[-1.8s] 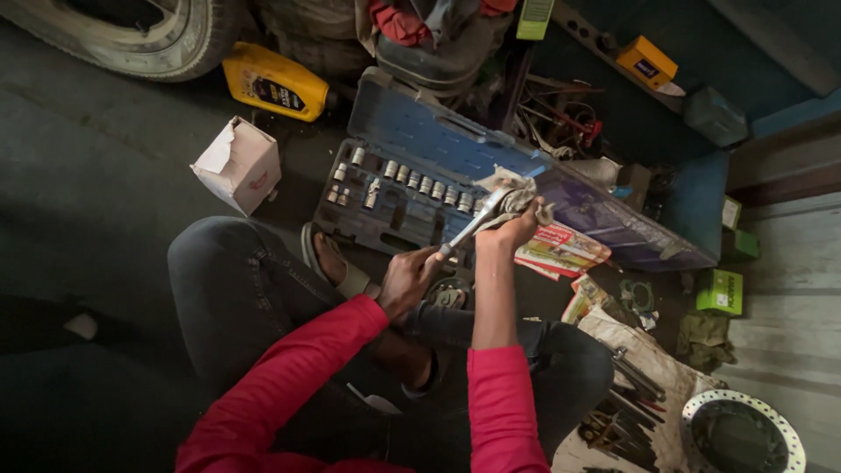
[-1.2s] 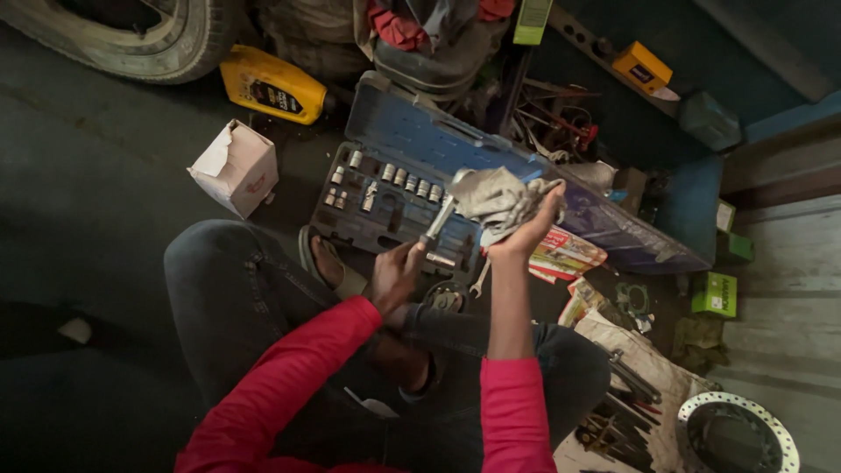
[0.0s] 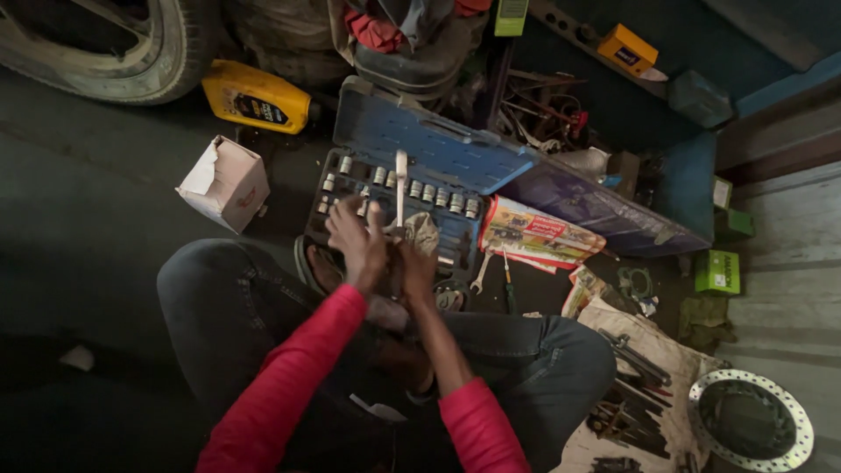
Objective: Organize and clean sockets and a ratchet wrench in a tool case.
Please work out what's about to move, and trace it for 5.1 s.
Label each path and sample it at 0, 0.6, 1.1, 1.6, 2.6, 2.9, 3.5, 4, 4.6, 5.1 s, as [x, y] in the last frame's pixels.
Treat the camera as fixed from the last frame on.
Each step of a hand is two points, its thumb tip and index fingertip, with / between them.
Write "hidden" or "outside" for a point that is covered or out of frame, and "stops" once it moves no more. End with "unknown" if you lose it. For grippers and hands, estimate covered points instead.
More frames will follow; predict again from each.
chrome ratchet wrench: [399, 218] [382, 200] [353, 177] [358, 188] [409, 194] [422, 202] [451, 211] [379, 141] [372, 148] [382, 160]
dirty beige rag: [419, 234] [422, 243] [437, 246] [395, 250] [412, 199] [436, 196] [503, 174] [541, 209] [364, 283] [386, 261]
left hand: [376, 206]/[365, 201] [375, 169]/[391, 181] [341, 149]/[357, 159] [292, 168]/[360, 149] [379, 193]/[400, 169] [410, 212]/[399, 198] [444, 233]/[429, 221] [379, 159]/[377, 175] [369, 166]/[376, 179] [390, 182]/[397, 174]
right hand: [399, 240]/[398, 236] [415, 242]/[404, 248] [450, 253]/[438, 247] [398, 273]/[396, 246] [410, 216]/[412, 192] [436, 206]/[439, 193] [522, 152]/[528, 147] [576, 199]/[570, 197] [359, 250]/[361, 227] [395, 228]/[400, 207]

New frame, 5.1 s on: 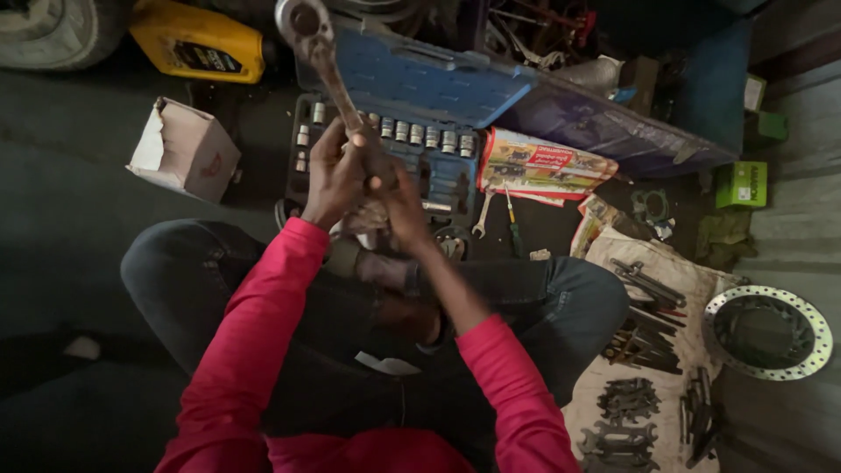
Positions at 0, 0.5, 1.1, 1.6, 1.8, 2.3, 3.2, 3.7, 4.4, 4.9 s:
chrome ratchet wrench: [344, 102] [387, 132] [414, 148] [415, 158] stops
dirty beige rag: [368, 218] [437, 193] [463, 187] [455, 191] [452, 194] [451, 198] [458, 125] [423, 87] [323, 96] [362, 121]
gray plastic socket set case: [402, 121] [402, 121] [402, 121] [402, 121] [402, 121] [402, 121] [398, 102] [392, 110] [374, 113] [365, 122]
left hand: [357, 130]/[366, 118] [307, 99]/[318, 94] [371, 142]/[366, 138] [367, 154]/[359, 145] [368, 153]/[361, 147] [364, 159]/[369, 145] [315, 50]/[279, 5] [288, 58]/[301, 10] [274, 67]/[292, 6] [274, 65]/[291, 10]
right hand: [372, 181]/[377, 155] [447, 163]/[450, 144] [467, 151]/[470, 149] [463, 161]/[473, 162] [461, 163]/[474, 167] [458, 176]/[468, 166] [454, 134]/[456, 116] [410, 108]/[403, 87] [311, 108]/[298, 89] [370, 118]/[377, 102]

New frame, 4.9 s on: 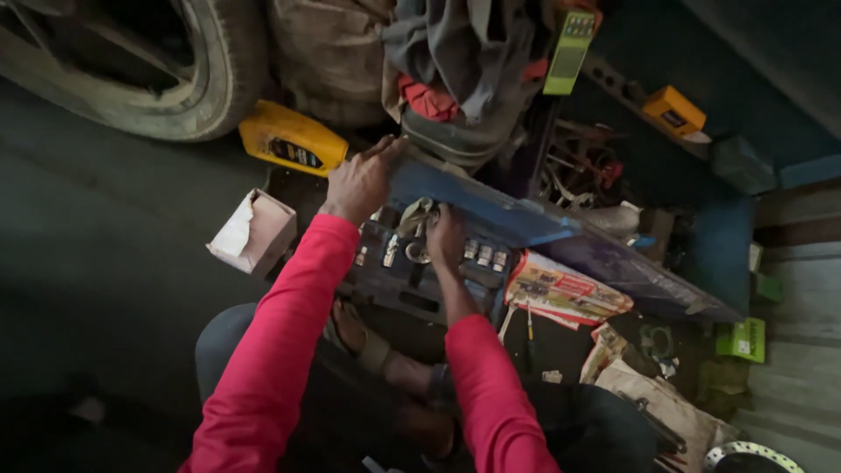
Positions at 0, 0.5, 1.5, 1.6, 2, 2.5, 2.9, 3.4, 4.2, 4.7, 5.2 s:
dirty beige rag: [419, 217] [398, 195] [406, 167] [408, 171] [421, 143] [512, 200] [458, 180] [618, 237] [448, 275] [398, 292] [438, 284]
gray plastic socket set case: [444, 234] [449, 223] [453, 229] [455, 227] [456, 231] [449, 223] [460, 224] [477, 232] [471, 231] [464, 229] [459, 226]
left hand: [376, 173]/[403, 135] [384, 178]/[407, 131] [387, 177]/[411, 135] [383, 175]/[412, 136] [388, 172]/[396, 158] [381, 170]/[412, 132] [384, 173]/[411, 137] [400, 175]/[424, 141] [395, 181]/[421, 140] [397, 175]/[418, 141] [392, 175]/[411, 140]
right hand: [426, 216]/[436, 204] [373, 207]/[373, 189] [398, 182]/[409, 161] [410, 188]/[412, 169] [410, 168]/[414, 143] [512, 209]/[508, 200] [464, 193]/[461, 174] [604, 251]/[614, 238] [450, 289]/[443, 271] [399, 291]/[400, 286] [427, 269]/[436, 241]

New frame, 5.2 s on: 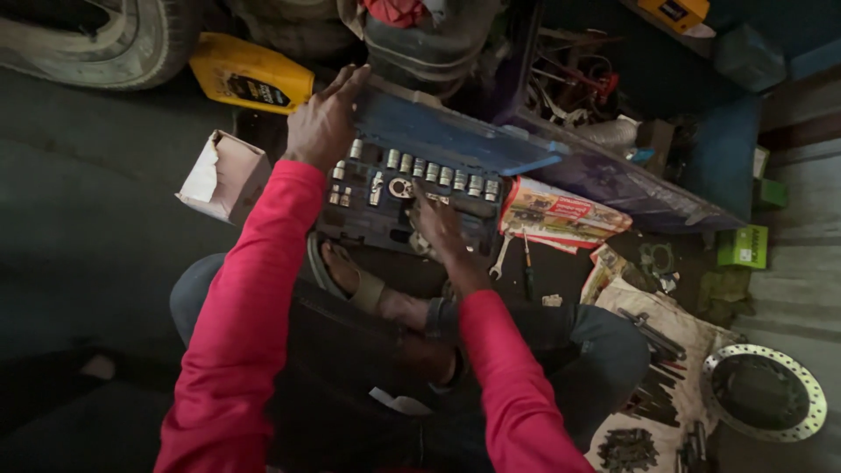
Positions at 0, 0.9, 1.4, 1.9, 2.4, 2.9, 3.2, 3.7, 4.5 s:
dirty beige rag: [420, 226] [369, 227] [339, 233] [452, 273] [511, 261] [546, 226] [550, 224] [490, 270] [485, 276]
gray plastic socket set case: [428, 160] [426, 161] [429, 158] [439, 164] [450, 173] [450, 184] [446, 190] [421, 194] [420, 194]
left hand: [347, 109]/[363, 64] [348, 109]/[362, 65] [346, 111]/[365, 65] [358, 111]/[373, 66] [364, 119]/[375, 73] [381, 123]/[370, 92] [369, 147]/[364, 139] [349, 208]/[349, 200] [349, 212]/[347, 192]
right hand: [407, 211]/[414, 180] [381, 231]/[368, 218] [359, 239]/[345, 227] [455, 261]/[455, 257] [514, 243]/[517, 243] [558, 222]/[569, 217] [566, 205]/[562, 206] [485, 247]/[494, 242] [497, 249]/[511, 224]

